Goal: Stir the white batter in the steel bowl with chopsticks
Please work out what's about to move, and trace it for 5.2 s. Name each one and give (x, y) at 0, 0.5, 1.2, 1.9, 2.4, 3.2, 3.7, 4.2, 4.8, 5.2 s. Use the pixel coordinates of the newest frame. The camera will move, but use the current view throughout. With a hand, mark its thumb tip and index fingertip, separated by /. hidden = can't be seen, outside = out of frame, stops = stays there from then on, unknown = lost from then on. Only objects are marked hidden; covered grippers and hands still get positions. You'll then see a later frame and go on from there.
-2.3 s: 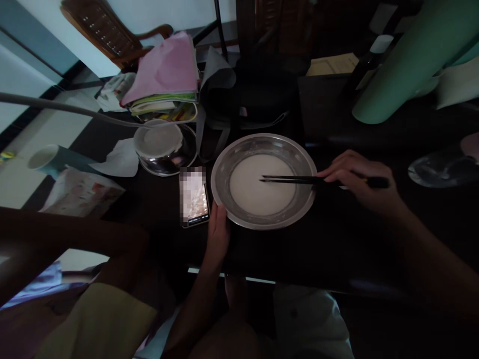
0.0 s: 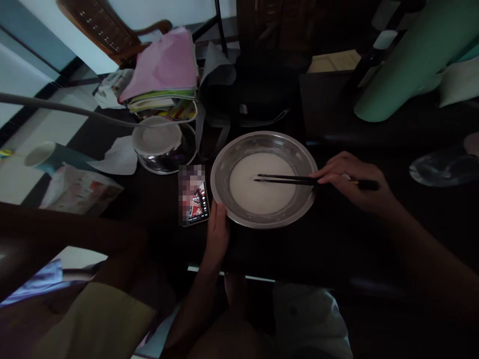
pair of black chopsticks: (317, 182) (338, 181) (330, 179) (314, 187) (320, 179) (324, 180) (334, 184) (317, 190) (333, 182) (338, 183)
right hand: (326, 177)/(322, 188) (337, 169)/(330, 185) (335, 170)/(329, 185) (323, 183)/(317, 191) (328, 176)/(322, 186) (330, 175)/(325, 187) (336, 171)/(330, 187) (326, 179)/(322, 192) (334, 171)/(329, 187) (338, 170)/(332, 187)

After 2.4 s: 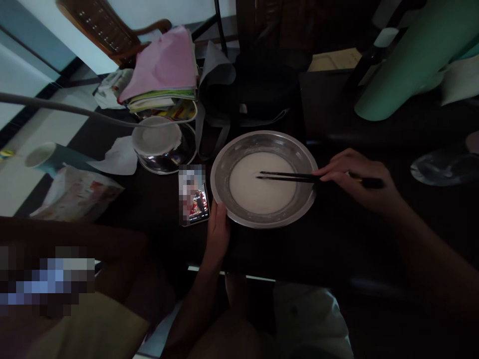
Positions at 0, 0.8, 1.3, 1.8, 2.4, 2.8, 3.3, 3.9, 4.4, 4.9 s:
pair of black chopsticks: (320, 178) (325, 179) (335, 183) (317, 189) (334, 181) (339, 182) (325, 188) (318, 181) (334, 179) (332, 186)
right hand: (329, 175)/(322, 185) (331, 174)/(325, 186) (336, 170)/(330, 186) (327, 178)/(322, 191) (335, 170)/(330, 186) (338, 169)/(333, 187) (331, 175)/(325, 190) (325, 179)/(321, 187) (338, 167)/(332, 183) (336, 172)/(330, 189)

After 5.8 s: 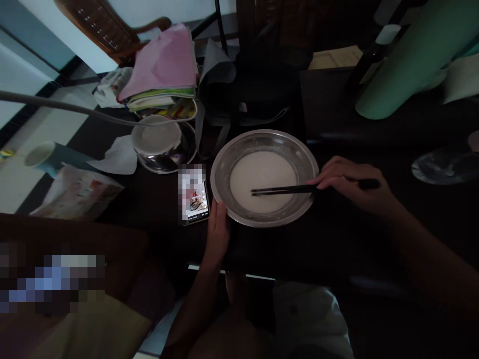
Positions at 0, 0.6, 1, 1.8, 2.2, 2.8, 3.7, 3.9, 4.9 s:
pair of black chopsticks: (316, 188) (330, 177) (334, 179) (335, 183) (334, 180) (316, 182) (338, 180) (320, 188) (342, 182)
right hand: (325, 178)/(321, 190) (333, 169)/(327, 183) (337, 167)/(331, 184) (337, 169)/(329, 186) (337, 167)/(331, 185) (327, 176)/(322, 186) (338, 166)/(332, 184) (330, 176)/(325, 190) (345, 166)/(336, 185)

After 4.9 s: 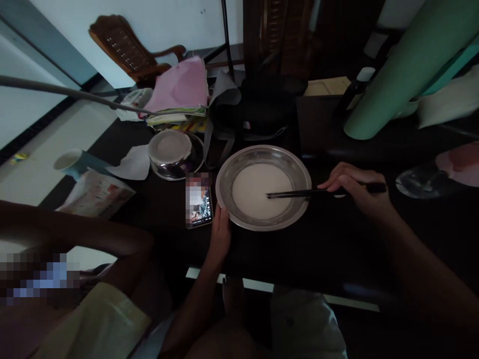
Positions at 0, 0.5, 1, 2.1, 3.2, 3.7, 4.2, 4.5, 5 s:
pair of black chopsticks: (326, 191) (313, 198) (306, 191) (304, 192) (305, 194) (315, 189) (319, 195) (317, 194) (318, 198)
left hand: (224, 203)/(229, 194) (227, 205)/(232, 200) (226, 205)/(230, 196) (224, 205)/(228, 195) (226, 205)/(229, 195) (223, 204)/(219, 192) (224, 204)/(221, 189) (223, 201)/(216, 184) (225, 205)/(220, 186)
right hand: (328, 179)/(322, 194) (321, 186)/(316, 198) (318, 188)/(312, 196) (316, 188)/(311, 196) (317, 189)/(312, 198) (321, 183)/(316, 194) (325, 183)/(321, 197) (322, 184)/(319, 198) (320, 186)/(318, 200)

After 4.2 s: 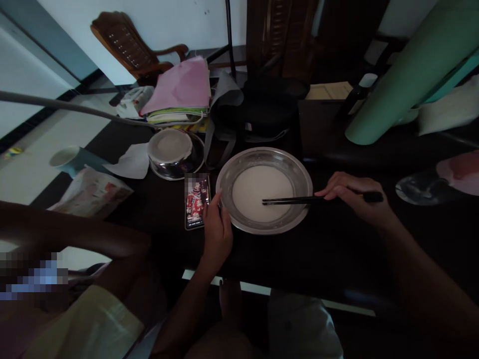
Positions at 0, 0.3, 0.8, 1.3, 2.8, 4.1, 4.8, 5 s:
pair of black chopsticks: (323, 199) (320, 199) (321, 203) (308, 199) (311, 194) (323, 200) (325, 199) (313, 193)
left hand: (225, 207)/(222, 190) (224, 203)/(217, 185) (227, 208)/(221, 188) (233, 216)/(228, 190) stops

